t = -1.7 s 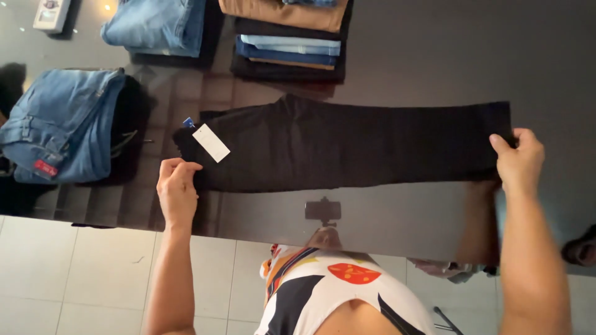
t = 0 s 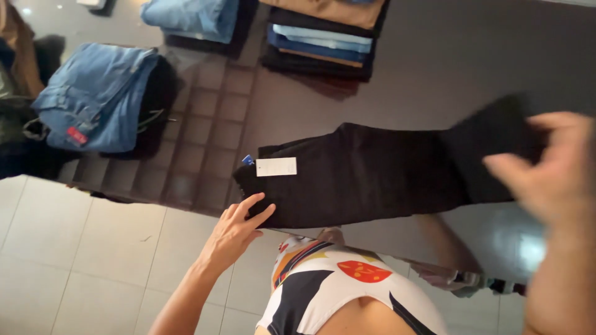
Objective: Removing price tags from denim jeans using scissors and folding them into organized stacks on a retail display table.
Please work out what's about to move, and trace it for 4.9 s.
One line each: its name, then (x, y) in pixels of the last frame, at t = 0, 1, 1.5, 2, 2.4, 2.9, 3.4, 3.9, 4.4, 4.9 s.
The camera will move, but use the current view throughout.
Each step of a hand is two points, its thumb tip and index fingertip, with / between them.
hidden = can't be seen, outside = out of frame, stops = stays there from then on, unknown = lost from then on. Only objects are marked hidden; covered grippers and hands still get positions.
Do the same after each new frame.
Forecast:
black jeans: (382, 177) (357, 175) (393, 171) (421, 170) (420, 170) (408, 178) (392, 188) stops
left hand: (256, 231)/(271, 207) (252, 223)/(273, 218) (384, 237)/(393, 224) (402, 187)/(400, 137) (382, 173)/(388, 143) (390, 231)/(400, 184) (391, 153)/(383, 106) (400, 145)/(383, 144) (407, 166)/(389, 154) (377, 139)/(376, 132)
right hand: (495, 156)/(535, 119) (380, 204)/(351, 187) (367, 237)/(359, 201) (383, 232)/(390, 225) (433, 203)/(465, 180) (429, 215)/(461, 185) (426, 211)/(446, 178) (426, 210)/(444, 181) (427, 210)/(439, 183) (426, 210)/(438, 184)

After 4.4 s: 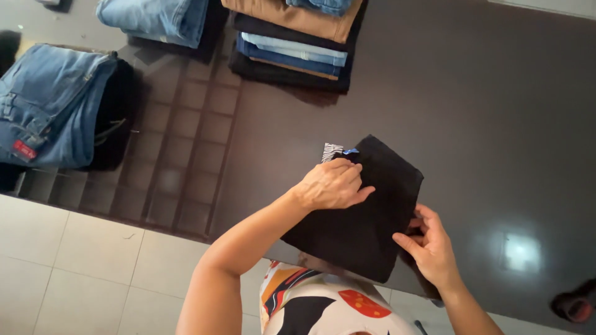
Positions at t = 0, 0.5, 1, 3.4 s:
black jeans: (361, 214) (358, 211) (361, 214) (166, 30)
left hand: (375, 191)/(357, 177) (345, 160)/(345, 153) (345, 162)/(348, 170) outside
right hand: (396, 236)/(411, 206) (395, 235)/(410, 207) (397, 236)/(414, 208) (174, 46)/(189, 26)

